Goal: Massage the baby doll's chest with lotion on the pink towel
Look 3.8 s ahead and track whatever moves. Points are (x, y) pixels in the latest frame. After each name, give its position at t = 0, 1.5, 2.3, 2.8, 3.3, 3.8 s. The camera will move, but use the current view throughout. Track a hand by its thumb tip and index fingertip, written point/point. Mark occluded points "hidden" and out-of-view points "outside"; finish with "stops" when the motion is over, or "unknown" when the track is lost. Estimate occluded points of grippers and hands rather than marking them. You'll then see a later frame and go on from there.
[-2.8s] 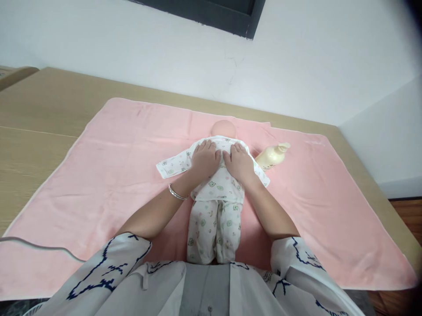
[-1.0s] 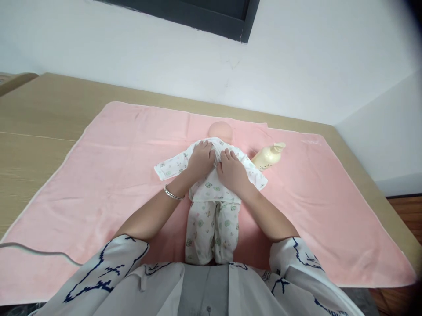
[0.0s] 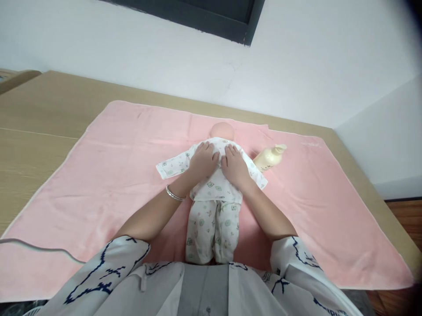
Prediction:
right hand: (223, 157)/(224, 148) (224, 155)/(226, 143) (227, 154)/(224, 149) (226, 154)/(228, 143) (226, 153)/(226, 144) (229, 151)/(230, 141)

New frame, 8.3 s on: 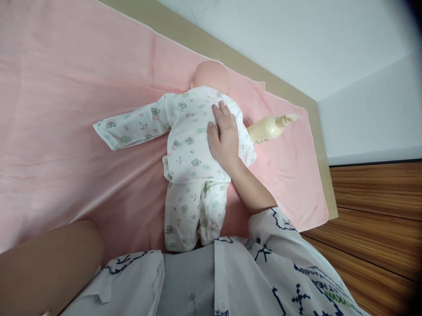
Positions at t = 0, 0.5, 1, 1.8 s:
baby doll in white patterned pajamas: (200, 156) (202, 156) (219, 159) (219, 159)
right hand: (211, 124)/(211, 102) (210, 122)/(212, 105) (236, 144)/(231, 116) (285, 121)/(274, 123)

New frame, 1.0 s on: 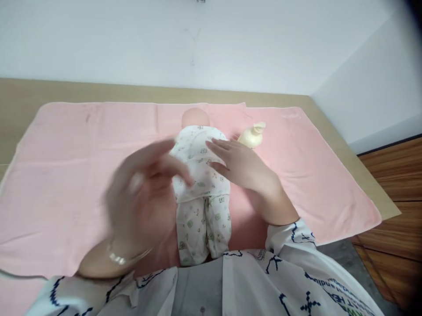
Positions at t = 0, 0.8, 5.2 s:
left hand: (154, 156)/(185, 131) (226, 116)/(243, 121) (156, 252)/(147, 194)
right hand: (214, 161)/(206, 142) (255, 131)/(250, 134) unknown

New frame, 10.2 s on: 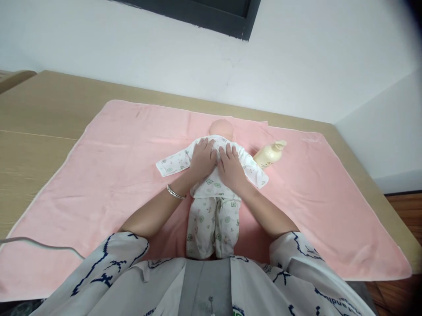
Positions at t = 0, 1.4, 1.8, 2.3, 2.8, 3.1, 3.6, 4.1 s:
right hand: (220, 159)/(220, 147) (224, 154)/(226, 143) (224, 155)/(223, 147) (225, 153)/(225, 143) (225, 153)/(225, 143) (224, 154)/(225, 142) (223, 155)/(225, 142) (222, 158)/(224, 147)

